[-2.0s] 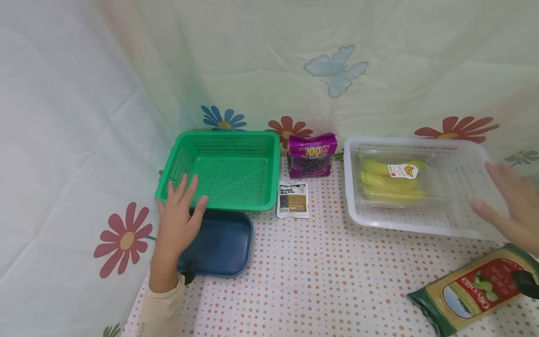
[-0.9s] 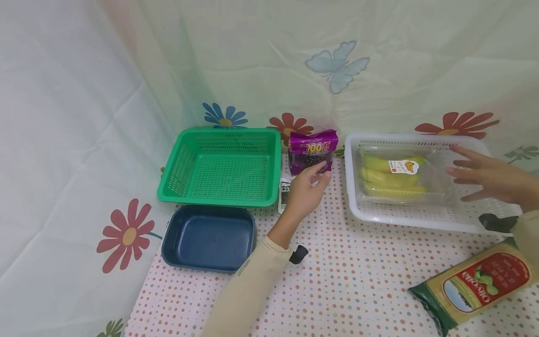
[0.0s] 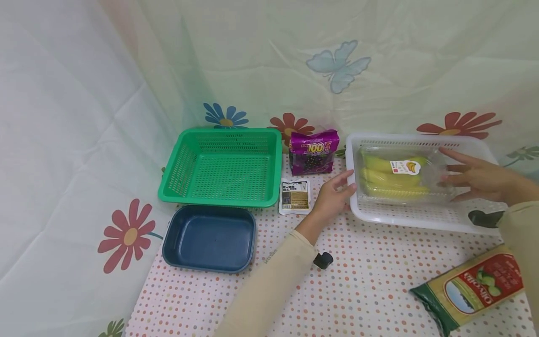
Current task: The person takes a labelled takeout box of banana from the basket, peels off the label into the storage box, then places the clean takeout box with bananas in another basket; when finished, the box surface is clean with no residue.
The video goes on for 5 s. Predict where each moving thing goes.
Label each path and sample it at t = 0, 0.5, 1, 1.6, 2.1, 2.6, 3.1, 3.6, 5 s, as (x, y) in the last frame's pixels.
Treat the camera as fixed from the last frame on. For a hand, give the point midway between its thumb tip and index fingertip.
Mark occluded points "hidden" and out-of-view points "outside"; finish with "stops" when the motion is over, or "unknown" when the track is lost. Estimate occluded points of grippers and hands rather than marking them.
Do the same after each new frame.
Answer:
clear plastic takeout box of bananas: (403, 175) (404, 175) (416, 177) (431, 180) (435, 189) (422, 208) (394, 221) (360, 234) (316, 255)
white banana label sticker: (406, 168) (406, 168) (417, 167) (431, 165) (435, 176) (420, 195) (393, 209) (360, 221) (316, 246)
left hand: (366, 177) (367, 178) (368, 178) (367, 178) (367, 178) (359, 180) (337, 182) (316, 191) (286, 219)

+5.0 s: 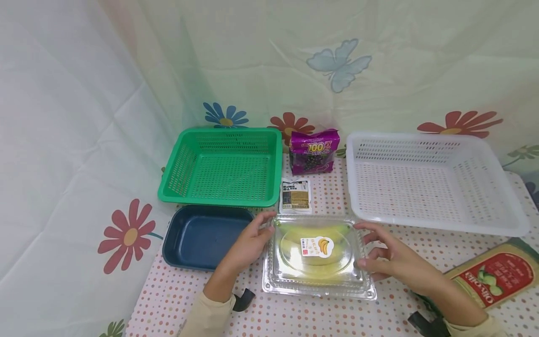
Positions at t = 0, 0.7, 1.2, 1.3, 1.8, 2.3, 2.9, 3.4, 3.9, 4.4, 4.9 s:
right hand: (369, 242) (366, 241) (365, 240) (364, 240) (364, 240) (356, 240) (318, 236) (316, 239) stops

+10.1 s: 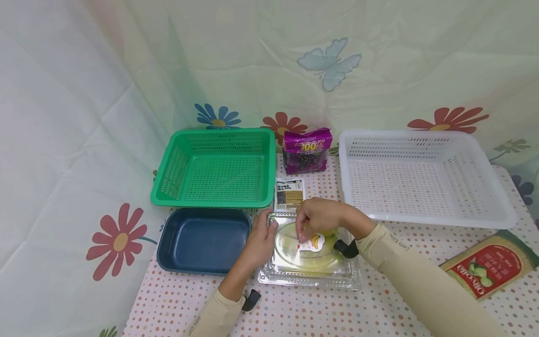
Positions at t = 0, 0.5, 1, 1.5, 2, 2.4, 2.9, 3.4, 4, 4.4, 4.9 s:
white banana label sticker: (311, 243) (311, 242) (312, 242) (313, 241) (314, 240) (314, 239) (314, 237) (313, 227) (311, 222) (307, 221) (301, 217)
right hand: (314, 239) (315, 237) (317, 236) (318, 234) (318, 231) (319, 230) (320, 226) (319, 222) (319, 223) (314, 221) (307, 215)

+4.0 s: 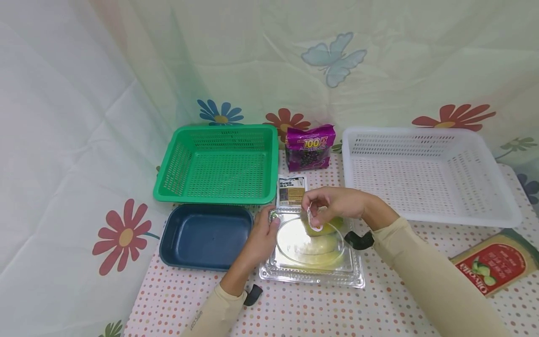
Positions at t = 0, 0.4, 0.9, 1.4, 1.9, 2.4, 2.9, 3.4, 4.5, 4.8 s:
white banana label sticker: (313, 220) (309, 218) (304, 215) (301, 215) (286, 206) (262, 202) (235, 208) (213, 217) (197, 237) (196, 238)
left hand: (288, 211) (288, 211) (288, 211) (287, 208) (268, 208) (197, 205) (171, 209) (180, 213) (184, 220) (184, 220)
right hand: (322, 221) (316, 218) (310, 213) (306, 209) (289, 198) (268, 198) (239, 204) (218, 212) (202, 235) (202, 235)

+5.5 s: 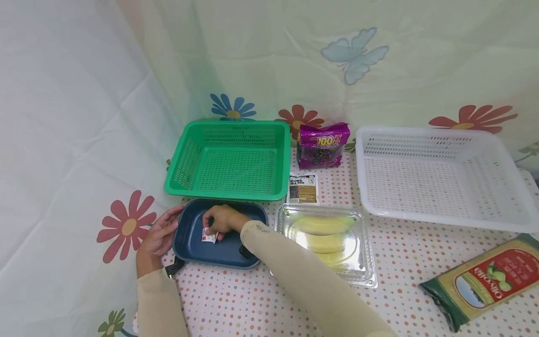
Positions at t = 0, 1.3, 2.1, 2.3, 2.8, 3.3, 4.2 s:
right hand: (218, 232) (222, 233) (230, 229) (232, 229) (232, 230) (229, 230) (222, 236)

